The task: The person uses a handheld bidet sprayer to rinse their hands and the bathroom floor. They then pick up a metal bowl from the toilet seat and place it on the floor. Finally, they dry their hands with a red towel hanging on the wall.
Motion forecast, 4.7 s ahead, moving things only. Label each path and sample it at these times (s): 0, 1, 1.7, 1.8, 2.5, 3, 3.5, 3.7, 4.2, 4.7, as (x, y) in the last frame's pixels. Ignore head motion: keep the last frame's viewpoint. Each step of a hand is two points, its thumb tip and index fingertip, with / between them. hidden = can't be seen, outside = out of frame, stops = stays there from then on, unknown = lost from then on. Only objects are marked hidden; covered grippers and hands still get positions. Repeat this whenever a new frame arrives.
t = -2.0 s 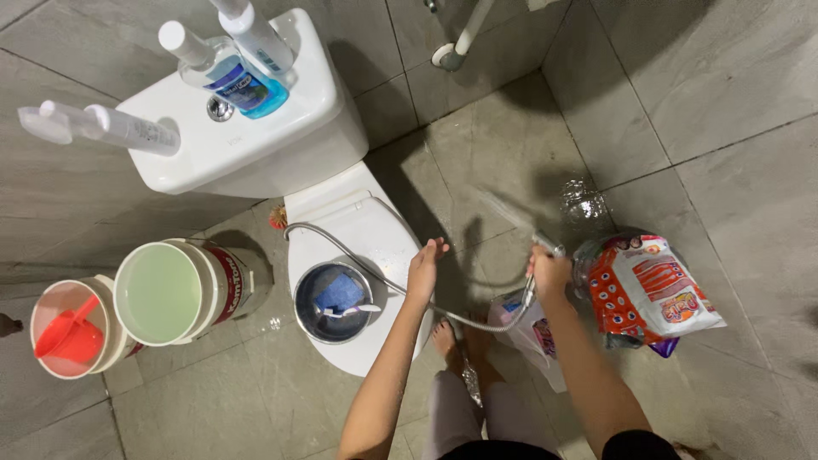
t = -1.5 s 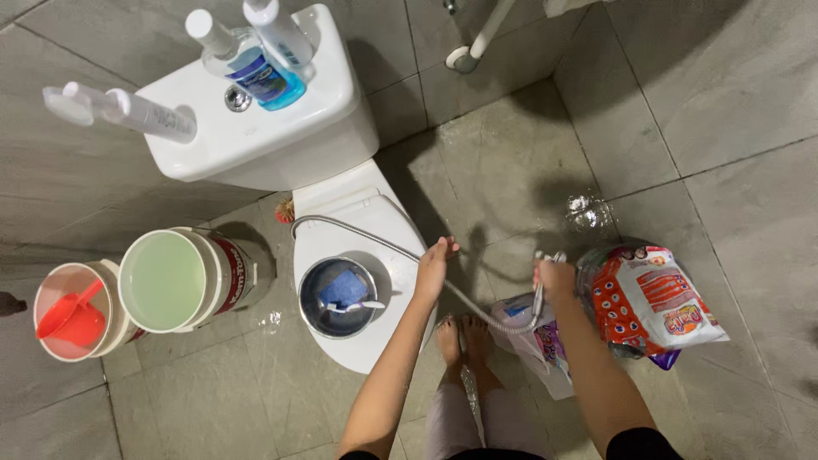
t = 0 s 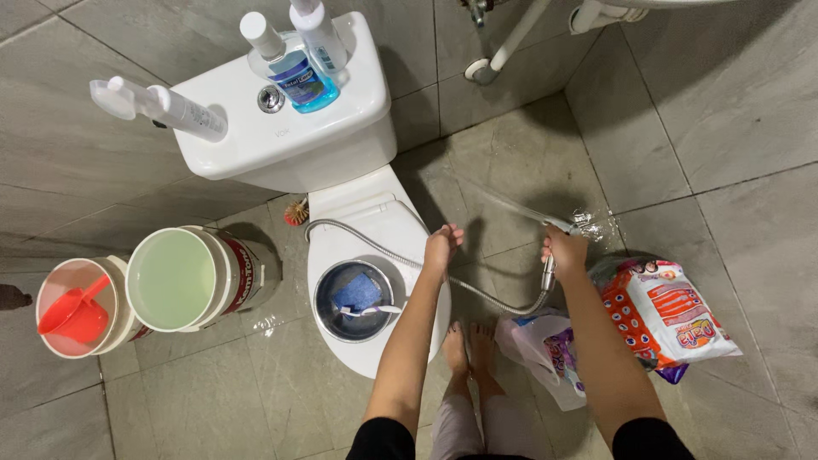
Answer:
chrome handheld bidet sprayer: (556, 243) (574, 230) (657, 242) (683, 226) outside outside outside outside outside outside
left hand: (446, 228)/(457, 228) (441, 229)/(453, 227) (446, 226)/(458, 225) (450, 216)/(464, 214) (511, 141)/(530, 140) (515, 121)/(535, 123) (534, 109)/(557, 112) (533, 113)/(558, 115) (521, 113)/(546, 115) (516, 110)/(542, 113)
right hand: (548, 229)/(548, 232) (568, 218)/(566, 225) (648, 231)/(643, 236) (674, 210)/(668, 215) outside outside outside outside outside outside

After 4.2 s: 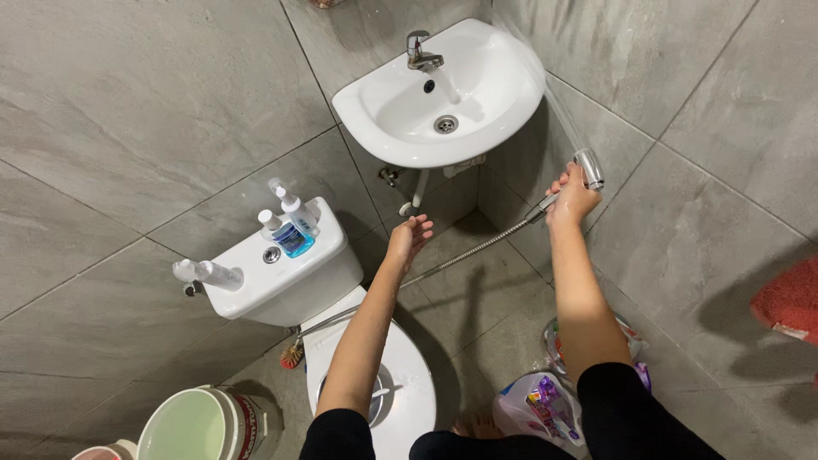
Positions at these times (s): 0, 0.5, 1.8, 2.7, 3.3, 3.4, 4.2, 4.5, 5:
chrome handheld bidet sprayer: (582, 176) (579, 172) (501, 141) (524, 157) (515, 148) (509, 149) (474, 126) (432, 117) (398, 144)
left hand: (412, 218)/(427, 217) (410, 218)/(426, 217) (392, 224)/(406, 220) (405, 223)/(419, 220) (410, 200)/(423, 198) (410, 188)/(423, 187) (374, 136)/(386, 132) (344, 152)/(358, 146) (339, 159)/(353, 153)
right hand: (571, 166)/(570, 171) (569, 160)/(567, 166) (486, 140)/(485, 139) (508, 156)/(511, 165) (507, 149)/(511, 158) (507, 151)/(511, 159) (464, 133)/(466, 129) (426, 127)/(434, 134) (395, 148)/(403, 149)

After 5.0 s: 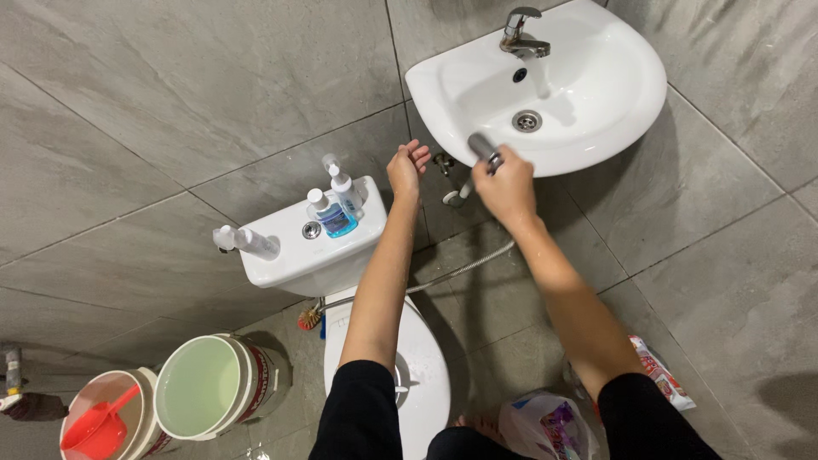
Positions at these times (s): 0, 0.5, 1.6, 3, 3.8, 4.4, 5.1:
chrome handheld bidet sprayer: (487, 156) (533, 202) (621, 244) (620, 157) (602, 178) (613, 200) (629, 272)
left hand: (402, 146)/(417, 141) (414, 150)/(430, 145) (440, 148)/(457, 144) (420, 162)/(438, 156) (427, 160)/(446, 155) (437, 165)/(456, 159) (442, 219)/(461, 213)
right hand: (483, 161)/(491, 163) (526, 204)/(533, 209) (609, 238)/(606, 224) (609, 158)/(616, 164) (585, 180)/(588, 165) (595, 200)/(598, 195) (620, 263)/(623, 261)

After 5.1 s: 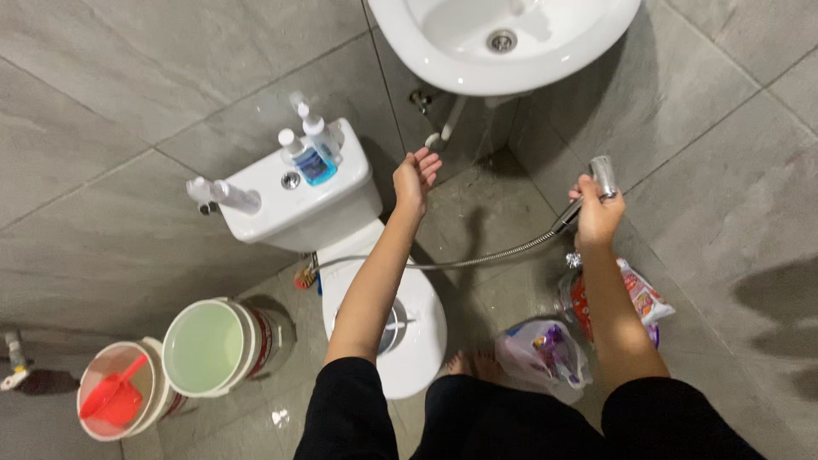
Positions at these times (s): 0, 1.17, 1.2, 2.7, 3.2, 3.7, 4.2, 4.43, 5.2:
chrome handheld bidet sprayer: (594, 187) (506, 335) (506, 335) (561, 300) (595, 269) (558, 262) (586, 263) (569, 254) (585, 267)
left hand: (409, 155)/(428, 148) (395, 258)/(409, 249) (394, 258)/(408, 249) (401, 237)/(417, 228) stops
right hand: (585, 179)/(588, 176) (509, 335)/(516, 345) (509, 336)/(516, 345) (555, 286)/(555, 291) (590, 256)/(589, 259) (549, 250)/(550, 258) (585, 249)/(585, 253) (564, 245)/(562, 249) (583, 251)/(584, 257)

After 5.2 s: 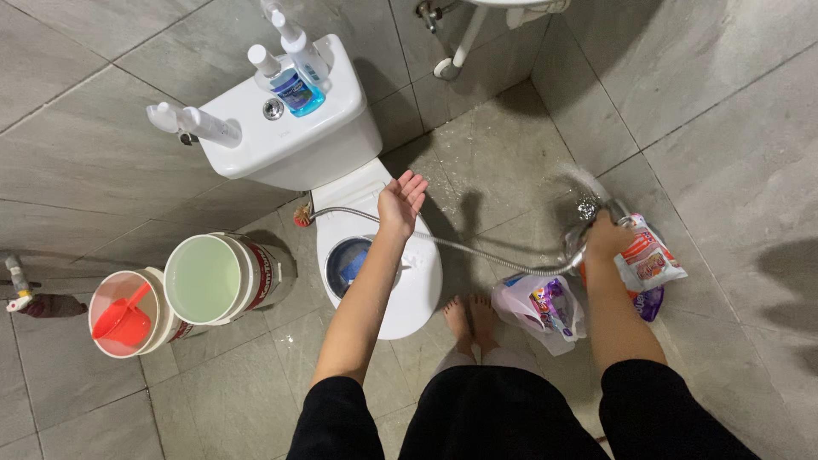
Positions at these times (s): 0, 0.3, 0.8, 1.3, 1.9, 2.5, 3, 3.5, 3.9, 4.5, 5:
chrome handheld bidet sprayer: (602, 225) (580, 218) (544, 254) (503, 288) (501, 289) (499, 285) (512, 277) (560, 231) (495, 319) (435, 326) (394, 341)
left hand: (394, 181)/(411, 171) (398, 179)/(415, 170) (399, 184)/(417, 175) (391, 191)/(408, 180) (385, 192)/(402, 183) (385, 193)/(402, 183) (381, 212)/(397, 200) (354, 247)/(369, 234) (315, 310)/(326, 291) (287, 372)/(293, 349) (267, 374)/(273, 351)
right hand: (602, 207)/(602, 214) (575, 203)/(572, 206) (534, 252)/(535, 258) (506, 287)/(512, 291) (501, 293)/(508, 305) (499, 290)/(506, 285) (500, 279)/(510, 281) (548, 229)/(557, 228) (493, 330)/(492, 323) (434, 331)/(433, 321) (396, 347)/(391, 336)

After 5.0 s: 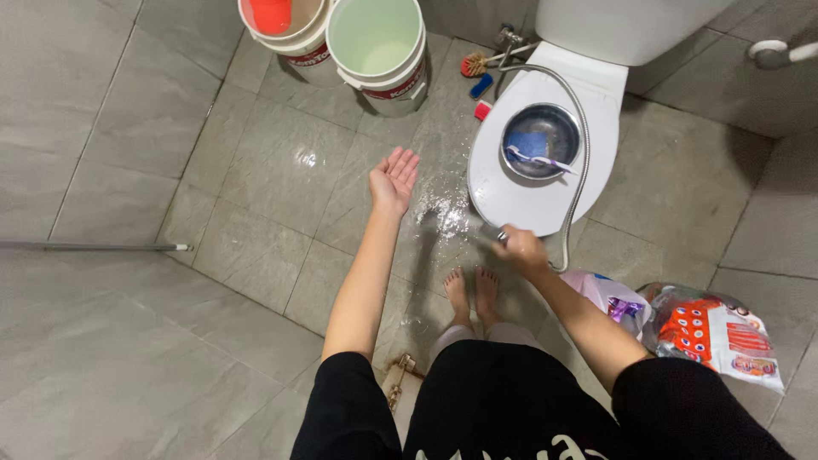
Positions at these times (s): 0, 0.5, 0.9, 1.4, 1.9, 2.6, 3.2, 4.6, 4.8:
chrome handheld bidet sprayer: (498, 235) (486, 236) (501, 277) (521, 271) (519, 203) (675, 326) (765, 331) outside (783, 284)
left hand: (384, 160)/(401, 147) (383, 168)/(400, 155) (386, 166)/(404, 154) (381, 164)/(397, 152) (384, 165)/(403, 153) (510, 147)/(530, 146) (619, 148)/(635, 154) (751, 280)/(748, 290) (767, 286)/(750, 294)
right hand: (494, 240)/(501, 229) (486, 244)/(490, 236) (497, 287)/(506, 286) (518, 278)/(529, 279) (513, 208)/(521, 200) (678, 310)/(665, 316) (769, 318)/(762, 324) outside/(816, 300) (813, 289)/(777, 280)

